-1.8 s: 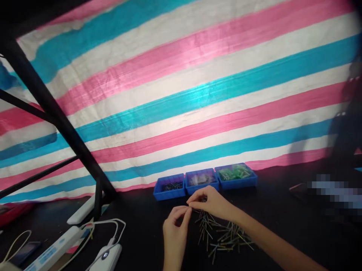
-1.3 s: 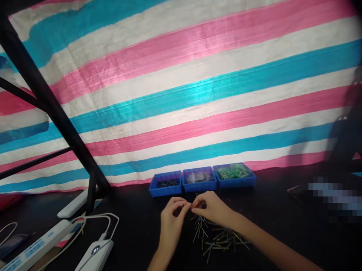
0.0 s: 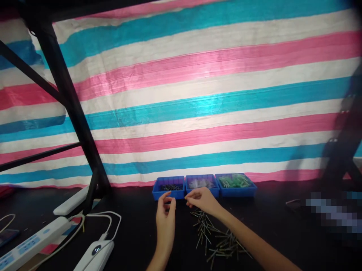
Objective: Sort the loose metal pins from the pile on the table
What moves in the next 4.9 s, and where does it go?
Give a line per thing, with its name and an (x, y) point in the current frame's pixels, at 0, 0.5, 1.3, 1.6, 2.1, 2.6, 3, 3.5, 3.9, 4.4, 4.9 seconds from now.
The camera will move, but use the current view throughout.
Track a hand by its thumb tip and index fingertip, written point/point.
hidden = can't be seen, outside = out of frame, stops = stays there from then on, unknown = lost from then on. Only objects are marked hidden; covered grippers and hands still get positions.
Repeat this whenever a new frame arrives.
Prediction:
thin metal pin: hidden hidden hidden hidden (222, 237) (217, 227) (224, 238) (219, 230) (220, 238) (221, 232) (221, 234)
left hand: (175, 198)/(171, 193) (194, 209)/(193, 205) (234, 270)/(233, 262) (232, 259)/(226, 258) (226, 242)/(226, 244) (218, 232)/(220, 235) (224, 240)/(227, 240) (218, 233)/(220, 234) (229, 250)/(229, 250) (222, 237)/(222, 239) (220, 231)/(219, 234)
right hand: (188, 199)/(185, 199) (209, 247)/(202, 214) (225, 234)/(224, 236) (226, 226)/(225, 228) (224, 236)/(220, 236) (221, 237)/(217, 235) (222, 246)/(224, 253) (225, 232)/(221, 235) (222, 241)/(219, 245) (225, 228)/(222, 233) (223, 239)/(222, 247)

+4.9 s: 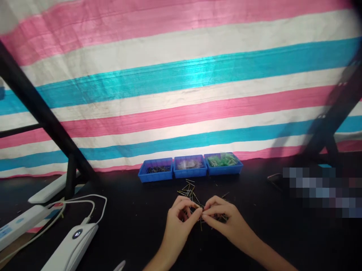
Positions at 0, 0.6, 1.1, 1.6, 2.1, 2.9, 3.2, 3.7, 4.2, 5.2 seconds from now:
thin metal pin: (203, 212) (188, 192) (171, 177) hidden hidden hidden hidden hidden hidden hidden
left hand: (202, 209)/(201, 211) (186, 201)/(187, 197) (184, 200)/(190, 203) (182, 199)/(184, 204) (194, 209)/(195, 217) (195, 204)/(201, 214) (197, 206)/(202, 217) (200, 209)/(206, 220) (199, 212)/(203, 219) (205, 215)/(206, 214)
right hand: (204, 216)/(202, 222) (192, 192)/(191, 192) (172, 180)/(170, 176) (220, 213)/(215, 187) (214, 204)/(210, 198) (212, 201)/(212, 201) (214, 204)/(212, 203) (210, 208)/(207, 209) (212, 201)/(208, 201) (207, 209)/(207, 211)

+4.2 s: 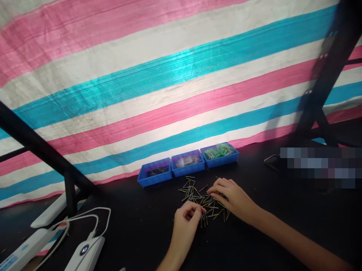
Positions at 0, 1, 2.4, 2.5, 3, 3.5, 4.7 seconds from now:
thin metal pin: hidden (205, 202) (204, 201) (204, 202) (182, 184) (152, 166) hidden
left hand: (201, 206)/(206, 213) (207, 209)/(209, 207) (204, 207)/(204, 206) (204, 208)/(205, 208) (175, 196)/(173, 192) (158, 192)/(163, 184) (170, 188)/(197, 186)
right hand: (213, 193)/(209, 195) (208, 202)/(208, 204) (207, 200)/(207, 204) (206, 201)/(206, 204) (183, 184)/(185, 185) (163, 171)/(163, 166) (213, 199)/(212, 195)

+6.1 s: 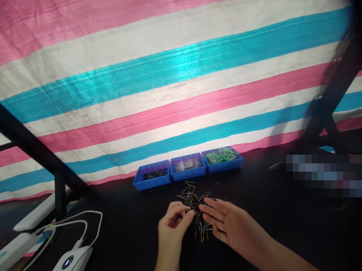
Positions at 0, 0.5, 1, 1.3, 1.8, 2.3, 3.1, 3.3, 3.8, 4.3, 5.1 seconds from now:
thin metal pin: (192, 210) (186, 206) (200, 220) (205, 225) (207, 217) (171, 176) hidden hidden hidden hidden hidden
left hand: (193, 211)/(190, 214) (189, 208)/(185, 209) (203, 223)/(201, 226) (207, 228)/(206, 232) (207, 222)/(207, 220) (163, 201)/(173, 206) (186, 208)/(194, 223) (189, 209)/(196, 224) (190, 211)/(197, 226) (191, 210)/(199, 227) (208, 218)/(206, 208)
right hand: (217, 200)/(203, 200) (260, 214)/(227, 222) (209, 222)/(200, 222) (202, 243)/(201, 255) (208, 213)/(207, 218) (172, 178)/(171, 178) (256, 242)/(227, 201) (241, 220)/(230, 207) (228, 211)/(220, 199) (226, 215)/(213, 205) (214, 212)/(207, 195)

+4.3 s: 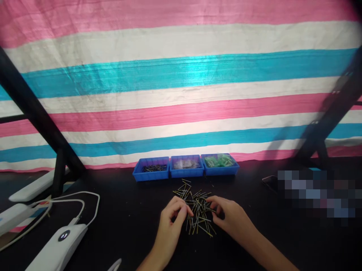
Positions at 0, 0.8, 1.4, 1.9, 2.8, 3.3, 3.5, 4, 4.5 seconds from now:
thin metal pin: hidden (202, 205) (200, 213) (199, 214) (203, 215) (199, 220) (199, 219) (201, 215) (201, 215)
left hand: (188, 203)/(193, 219) (202, 213)/(200, 204) (203, 215)/(203, 215) (200, 212)/(199, 217) (204, 222)/(204, 221) (206, 227)/(206, 226) (205, 226)/(204, 224) (203, 220)/(200, 221) (202, 219)/(198, 219)
right hand: (217, 215)/(206, 204) (208, 208)/(203, 194) (203, 220)/(196, 213) (201, 220)/(199, 228) (204, 212)/(201, 216) (200, 219)/(196, 221) (200, 219)/(197, 222) (203, 213)/(200, 217) (203, 212)/(199, 215)

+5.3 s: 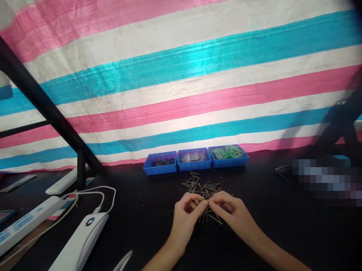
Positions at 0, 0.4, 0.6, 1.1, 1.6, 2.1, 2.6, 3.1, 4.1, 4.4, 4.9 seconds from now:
thin metal pin: (206, 200) (206, 200) (206, 202) (208, 203) (210, 205) (208, 200) (191, 177) (175, 167) hidden hidden hidden
left hand: (207, 201)/(205, 202) (207, 201)/(205, 201) (207, 201)/(206, 203) (208, 203)/(208, 203) (211, 206)/(213, 206) (208, 203)/(206, 206) (187, 192)/(195, 202) (188, 194)/(198, 209) (191, 193)/(200, 206) (207, 202)/(209, 202) (206, 201)/(207, 201)
right hand: (210, 203)/(207, 207) (209, 205)/(207, 207) (209, 207)/(207, 209) (209, 209)/(207, 211) (208, 212)/(206, 216) (212, 200)/(212, 204) (194, 182)/(193, 183) (177, 170)/(175, 168) (236, 214)/(225, 212) (211, 199)/(206, 198) (209, 199)/(206, 199)

